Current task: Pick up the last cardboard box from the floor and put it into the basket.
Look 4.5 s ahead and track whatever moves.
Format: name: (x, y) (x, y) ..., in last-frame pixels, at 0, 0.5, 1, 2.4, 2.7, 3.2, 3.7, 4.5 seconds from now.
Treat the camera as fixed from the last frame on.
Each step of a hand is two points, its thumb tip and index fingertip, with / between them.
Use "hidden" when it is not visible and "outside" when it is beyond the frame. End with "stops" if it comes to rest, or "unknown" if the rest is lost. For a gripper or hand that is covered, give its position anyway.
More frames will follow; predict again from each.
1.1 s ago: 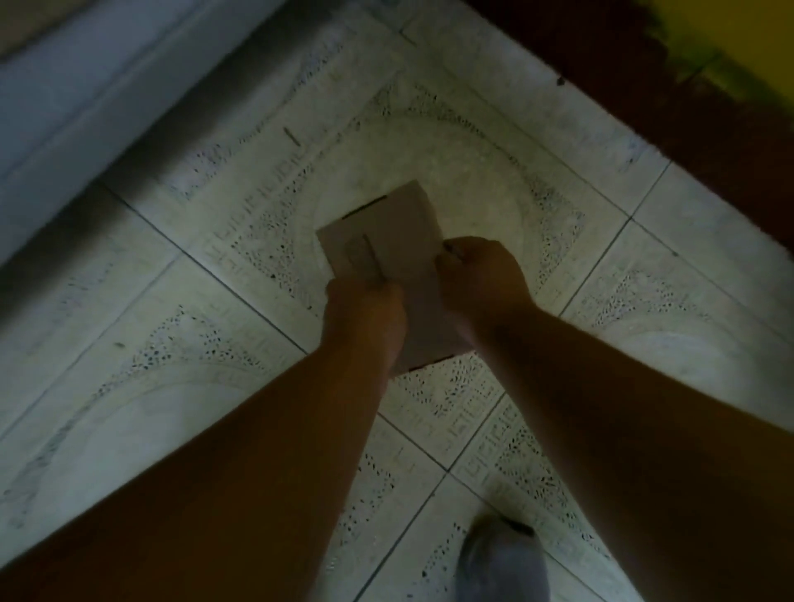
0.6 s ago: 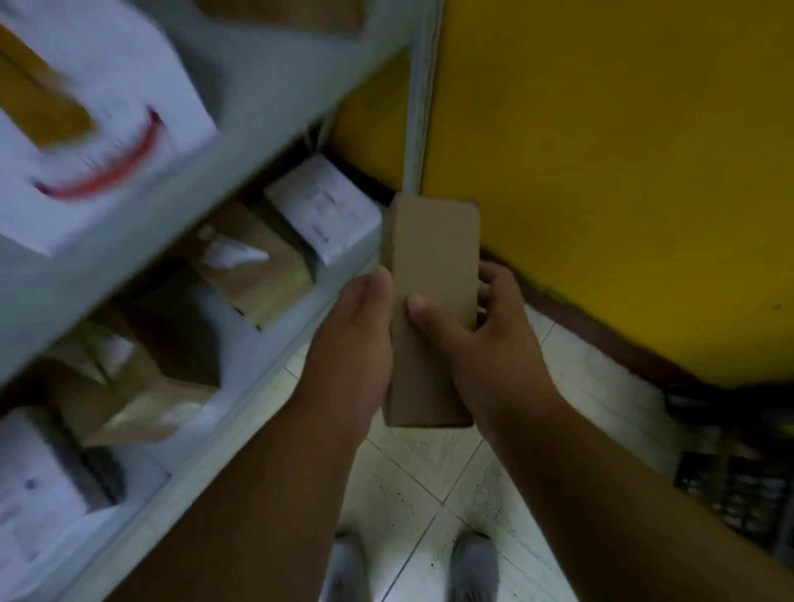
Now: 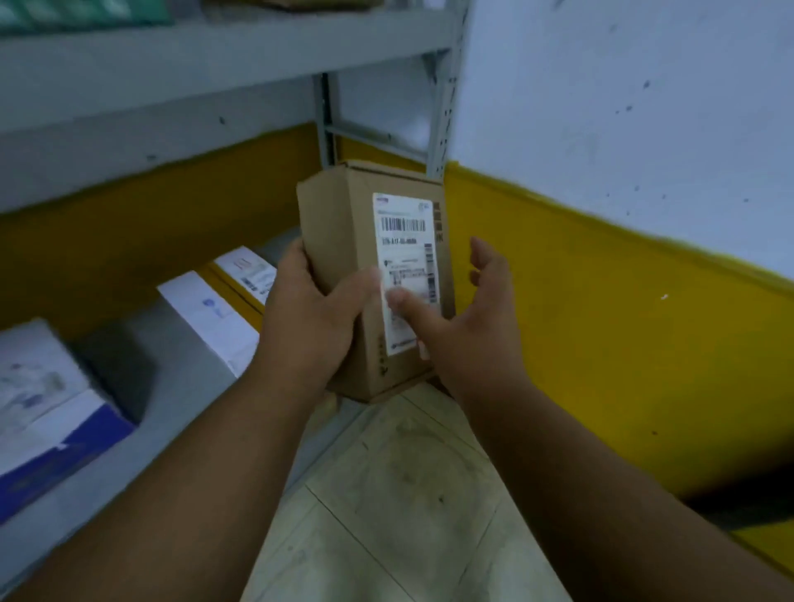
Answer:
small brown cardboard box with white shipping label: (378, 281) (334, 277) outside hidden hidden hidden hidden outside
left hand: (372, 269)/(348, 237) (277, 257)/(232, 216) unknown
right hand: (392, 290)/(469, 236) (349, 273)/(376, 203) outside/(160, 588) unknown

